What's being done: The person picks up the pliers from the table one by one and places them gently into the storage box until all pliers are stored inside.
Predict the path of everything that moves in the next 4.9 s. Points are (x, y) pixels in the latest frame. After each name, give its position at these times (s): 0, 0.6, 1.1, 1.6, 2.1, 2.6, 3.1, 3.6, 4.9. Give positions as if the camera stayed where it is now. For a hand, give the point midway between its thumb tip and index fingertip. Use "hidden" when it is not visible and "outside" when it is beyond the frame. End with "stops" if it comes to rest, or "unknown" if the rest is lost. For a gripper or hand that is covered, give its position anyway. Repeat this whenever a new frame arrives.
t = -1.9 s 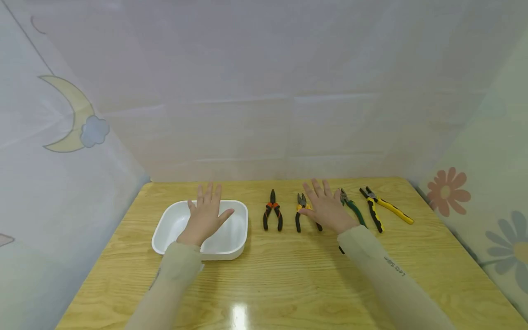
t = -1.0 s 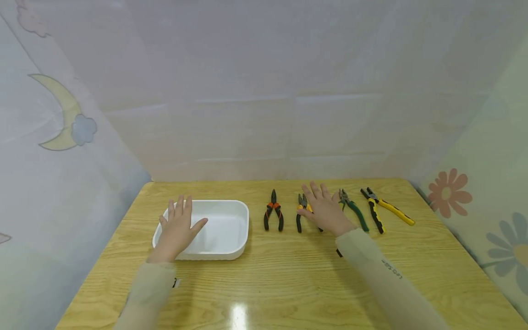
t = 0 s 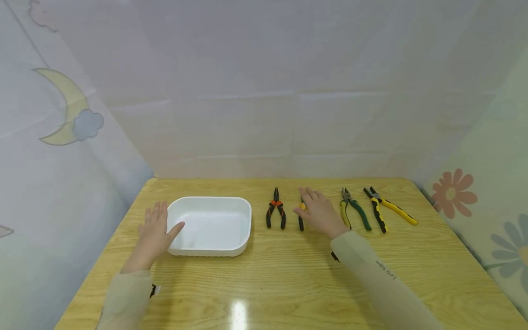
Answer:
left hand: (178, 214) (170, 219) (168, 219) (166, 223) (165, 223) (167, 223) stops
right hand: (303, 199) (298, 202) (295, 203) (295, 204) (295, 203) (296, 203) (295, 204) (296, 203) (290, 211)

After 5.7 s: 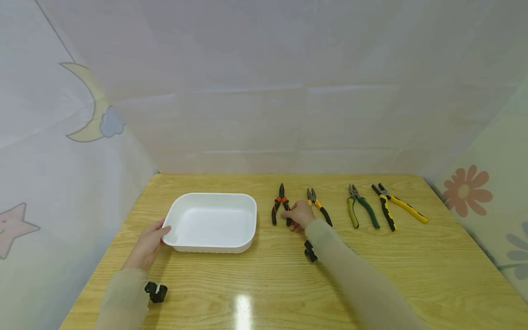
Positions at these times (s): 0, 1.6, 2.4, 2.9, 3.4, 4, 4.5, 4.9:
red and black needle-nose pliers: (281, 203) (283, 203) (277, 195) (266, 195) (255, 199) (241, 202) (232, 209) (225, 216)
right hand: (291, 215) (293, 208) (289, 202) (280, 202) (270, 204) (259, 203) (247, 207) (239, 212)

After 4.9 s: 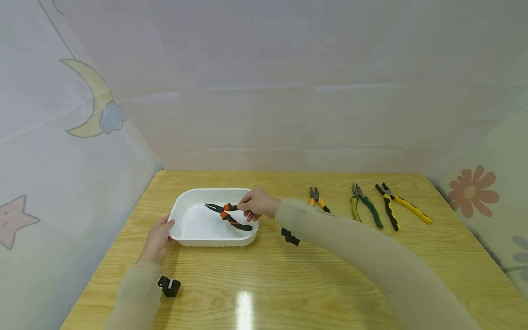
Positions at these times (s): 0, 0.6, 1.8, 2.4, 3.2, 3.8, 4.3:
red and black needle-nose pliers: (228, 214) (220, 222) (212, 221) (217, 219) stops
right hand: (242, 209) (232, 216) (223, 217) (236, 219) (240, 210) (250, 202) (267, 198)

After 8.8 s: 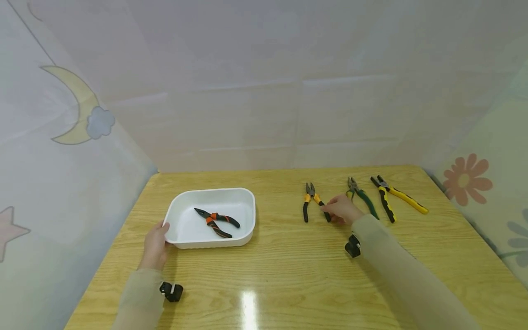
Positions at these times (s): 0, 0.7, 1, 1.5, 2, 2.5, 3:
orange-yellow and black cutting pliers: (313, 201) (314, 201) (314, 202) (312, 202) (309, 204) (303, 198) (296, 193)
right hand: (330, 209) (328, 215) (328, 213) (329, 209) (328, 208) (323, 202) (317, 197)

